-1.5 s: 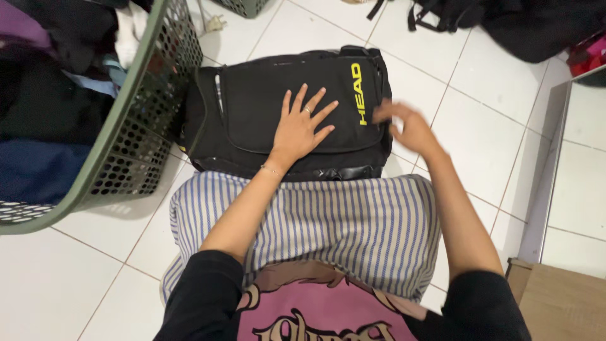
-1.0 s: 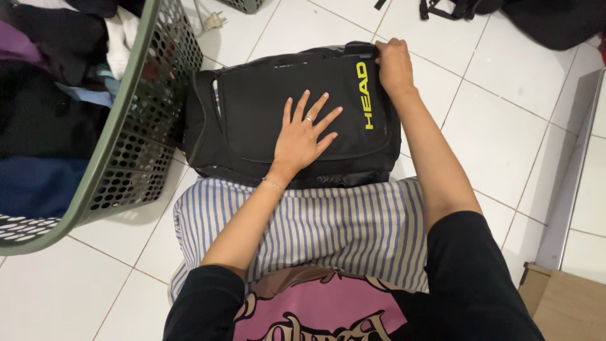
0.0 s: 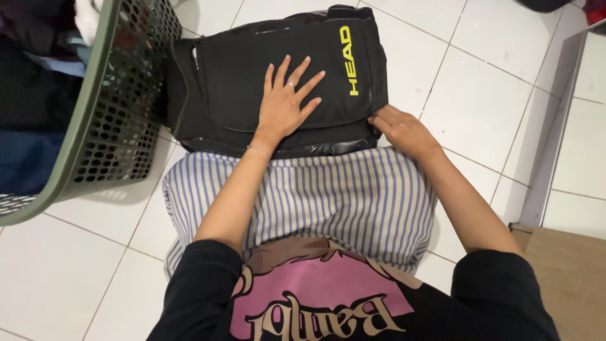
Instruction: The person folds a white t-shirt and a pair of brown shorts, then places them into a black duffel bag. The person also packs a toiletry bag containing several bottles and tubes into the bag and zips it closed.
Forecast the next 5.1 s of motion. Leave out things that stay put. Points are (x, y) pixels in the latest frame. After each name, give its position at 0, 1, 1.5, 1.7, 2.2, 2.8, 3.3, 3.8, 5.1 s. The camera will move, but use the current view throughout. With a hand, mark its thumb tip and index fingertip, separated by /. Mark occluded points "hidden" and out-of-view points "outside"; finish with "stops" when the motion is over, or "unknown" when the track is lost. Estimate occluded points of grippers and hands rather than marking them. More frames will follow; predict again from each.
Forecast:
black HEAD duffel bag: (279, 83) (269, 102) (248, 99) (252, 92) (255, 94) (242, 97) (250, 101) (272, 105) (272, 103)
left hand: (319, 102)/(323, 75) (206, 105)/(206, 91) (202, 116)/(199, 104) (207, 114)/(203, 101) (188, 91)/(183, 76) (164, 102)/(162, 88) (224, 143)/(221, 135) (258, 142)/(263, 134) (286, 125)/(292, 111)
right hand: (386, 128)/(374, 121) (269, 153)/(260, 149) (211, 136)/(202, 134) (188, 34)/(184, 28) (195, 50)/(205, 41) (196, 131)/(195, 128) (250, 155)/(250, 153) (299, 158)/(301, 152) (318, 114)/(319, 96)

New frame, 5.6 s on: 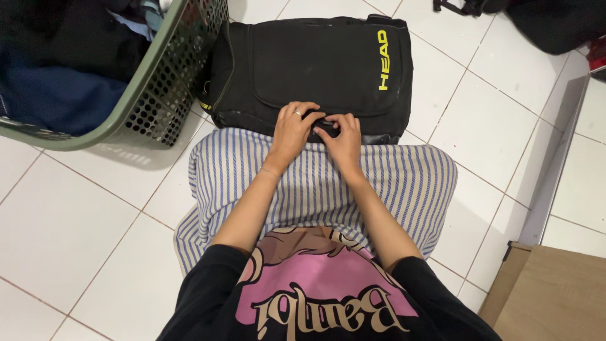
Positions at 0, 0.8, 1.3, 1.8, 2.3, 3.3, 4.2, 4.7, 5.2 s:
black HEAD duffel bag: (308, 80) (313, 77) (315, 77) (312, 74) (315, 72) (298, 78) (292, 78) (290, 82) (294, 66)
left hand: (310, 123)/(321, 114) (316, 123)/(321, 118) (318, 122)/(326, 117) (391, 107)/(398, 92) (391, 104)/(398, 91) (269, 109)/(264, 84) (253, 109)/(255, 99) (237, 53)/(233, 50) (231, 51)/(227, 35)
right hand: (317, 130)/(328, 121) (319, 126)/(326, 125) (384, 120)/(387, 120) (419, 90)/(418, 90) (405, 15)/(406, 16) (305, 126)/(308, 116) (236, 101)/(242, 98) (239, 67)/(246, 60) (251, 5)/(255, 6)

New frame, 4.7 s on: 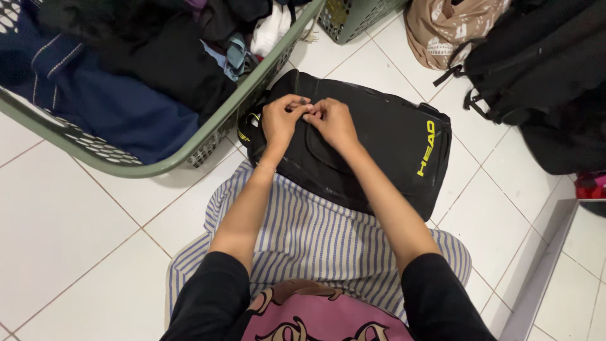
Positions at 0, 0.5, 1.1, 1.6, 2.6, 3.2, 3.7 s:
black HEAD duffel bag: (348, 144) (350, 126) (354, 129) (360, 138) (371, 124) (375, 146) (381, 136)
black toiletry bag: hidden hidden hidden (362, 152) (362, 152) (364, 156) (493, 156)
left hand: (308, 105)/(304, 100) (302, 101)/(305, 87) (315, 115)/(332, 97) (342, 29)/(341, 25) (347, 73)/(352, 61) (345, 176)/(351, 166) (428, 190)/(437, 184)
right hand: (304, 117)/(312, 112) (321, 55)/(325, 57) (379, 165)/(395, 130) (477, 102)/(483, 99) (419, 99)/(421, 91) (370, 175)/(383, 151) (504, 166)/(519, 158)

